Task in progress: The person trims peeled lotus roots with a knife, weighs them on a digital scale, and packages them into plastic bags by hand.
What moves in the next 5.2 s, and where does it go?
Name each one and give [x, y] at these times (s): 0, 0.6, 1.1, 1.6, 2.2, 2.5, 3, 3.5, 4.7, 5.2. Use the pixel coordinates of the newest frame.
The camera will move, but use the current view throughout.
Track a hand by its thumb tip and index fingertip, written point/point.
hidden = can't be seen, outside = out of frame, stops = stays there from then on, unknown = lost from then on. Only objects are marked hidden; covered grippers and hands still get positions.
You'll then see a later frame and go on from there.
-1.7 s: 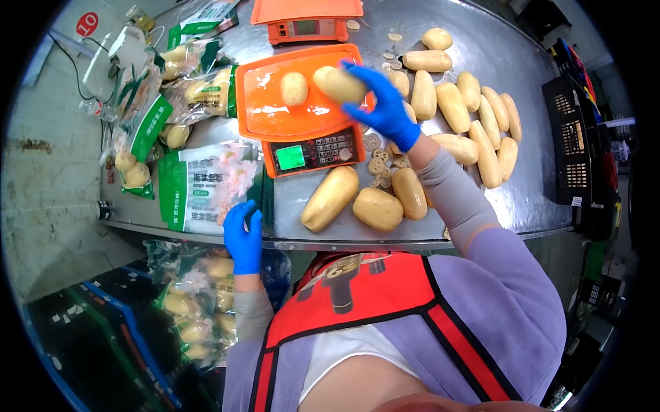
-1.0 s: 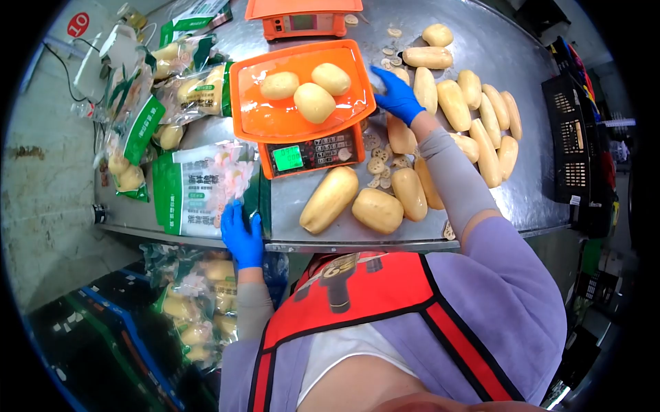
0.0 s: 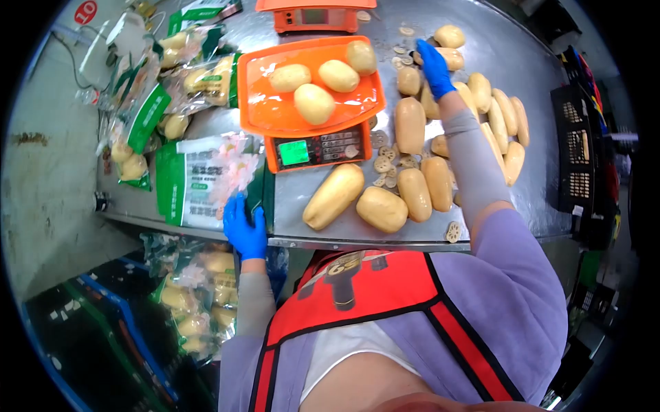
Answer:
small pale peeled lotus root: [338, 75] [338, 75] [338, 75] [338, 75] [338, 75] [338, 75] [338, 75] [338, 75] [315, 66] [352, 45]
barrel-shaped peeled lotus root: [408, 80] [407, 78] [409, 74] [369, 111] [284, 184] [287, 184] [302, 172] [338, 100] stops
left hand: [259, 209]/[241, 195] [258, 210]/[240, 194] [258, 210]/[241, 195] [258, 209]/[237, 193] [249, 169]/[288, 150] [252, 170]/[285, 150] [286, 172]/[278, 151] [282, 174]/[278, 155] [276, 140]/[252, 120] [265, 162]/[241, 142]
right hand: [419, 46]/[415, 42] [400, 90]/[409, 59] [410, 88]/[414, 51] [389, 128]/[364, 79] [336, 168]/[326, 135] [328, 189]/[319, 153] [309, 194]/[308, 145] [342, 115]/[343, 81] [312, 80]/[295, 44] [364, 46]/[346, 21]

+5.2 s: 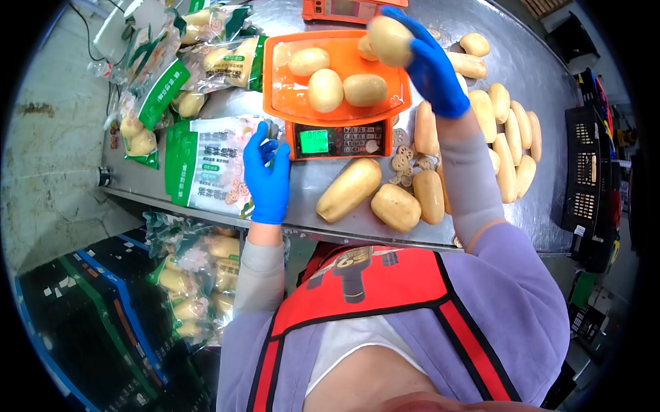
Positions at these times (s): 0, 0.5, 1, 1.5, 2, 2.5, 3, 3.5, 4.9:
small oval peeled lotus root: [308, 62] [308, 62] [308, 62] [308, 62] [308, 62] [299, 64] [329, 203] [340, 184] [386, 192]
small pale peeled lotus root: [391, 41] [359, 185] [335, 171] [314, 161] [353, 44] [353, 50] stops
left hand: [286, 148]/[263, 126] [368, 205]/[342, 158] [341, 190]/[328, 157] [285, 156]/[322, 153] [301, 163]/[321, 159] [290, 187]/[299, 179] [315, 204]/[300, 169] [341, 203]/[312, 156] [379, 210]/[360, 158]
right hand: [404, 44]/[386, 16] [374, 167]/[348, 175] [373, 159]/[340, 177] [372, 161]/[355, 159] [356, 57]/[349, 24] [297, 76]/[292, 52] [329, 194]/[319, 178] [351, 200]/[344, 157] [384, 215]/[390, 161]

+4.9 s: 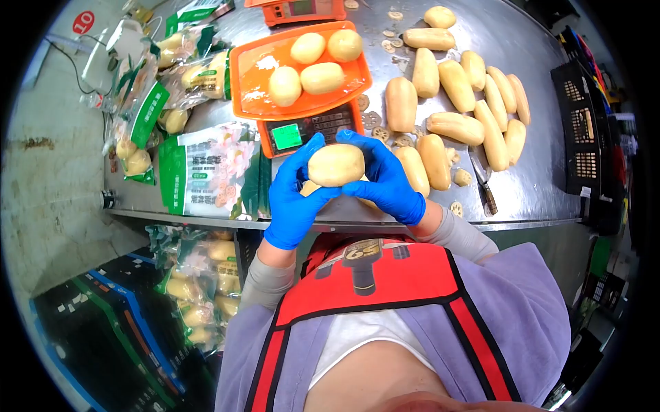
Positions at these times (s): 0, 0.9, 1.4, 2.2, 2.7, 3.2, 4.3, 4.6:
darker round peeled lotus root: [344, 45] [344, 45] [344, 45] [349, 28] [240, 184] hidden [191, 185] [191, 185]
left hand: [341, 187]/[314, 140] [413, 168]/[410, 142] [298, 183]/[291, 171] [239, 200]/[239, 195] [229, 189]/[230, 192] [234, 183]/[230, 185] [224, 188]/[220, 194] [238, 194]/[232, 197]
right hand: [345, 190]/[346, 137] [535, 156]/[527, 150] [457, 88]/[448, 73] [351, 41]/[352, 20] [245, 185]/[237, 168] [244, 181]/[243, 177] [254, 149]/[241, 129] [279, 99]/[267, 63]

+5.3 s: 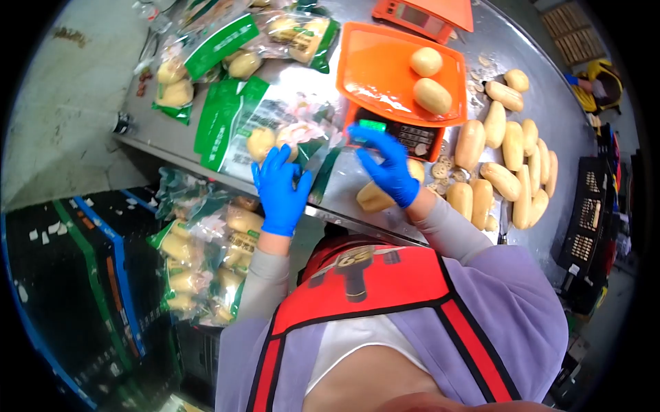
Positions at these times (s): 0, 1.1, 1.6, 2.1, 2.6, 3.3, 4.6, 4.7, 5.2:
small pale peeled lotus root: [426, 62] [426, 62] [426, 62] [426, 62] [426, 62] [426, 62] [312, 151] [312, 144] hidden
plump round peeled lotus root: [290, 143] [290, 143] [275, 132] [269, 133] hidden hidden hidden hidden hidden
darker round peeled lotus root: [262, 143] [262, 143] [247, 143] [240, 142] hidden hidden [262, 141] [263, 141] hidden
barrel-shaped peeled lotus root: [432, 97] [329, 166] [271, 163] [265, 163] hidden hidden hidden hidden hidden
green and clear printed plastic bag: [268, 134] [265, 138] [256, 134] [248, 134] [245, 131] [274, 123] [292, 144] [291, 147] [268, 140]
left hand: [308, 176]/[299, 173] [286, 185]/[297, 194] [280, 185]/[282, 186] [275, 184]/[278, 185] [218, 176]/[228, 177] [262, 164]/[264, 168] [308, 197]/[311, 199] [306, 196]/[310, 195] [217, 158]/[229, 157]
right hand: [361, 155]/[357, 127] [333, 181]/[326, 149] [289, 175]/[290, 155] [303, 141]/[306, 110] [265, 83]/[270, 87] [333, 91]/[331, 84] [328, 200]/[318, 177] [328, 189]/[321, 155] [304, 161]/[295, 142]

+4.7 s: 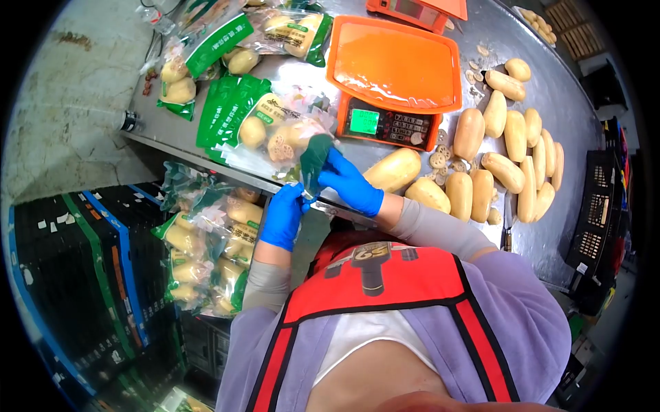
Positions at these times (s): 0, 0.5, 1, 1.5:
green and clear printed plastic bag: [278, 136] [255, 126] [260, 160] [277, 142]
left hand: [300, 185]/[304, 185] [211, 148]/[222, 147] [206, 146]/[219, 140] [268, 162]/[249, 126]
right hand: [318, 177]/[313, 144] [292, 149]/[283, 131] [277, 148]/[284, 140] [278, 161]/[275, 148]

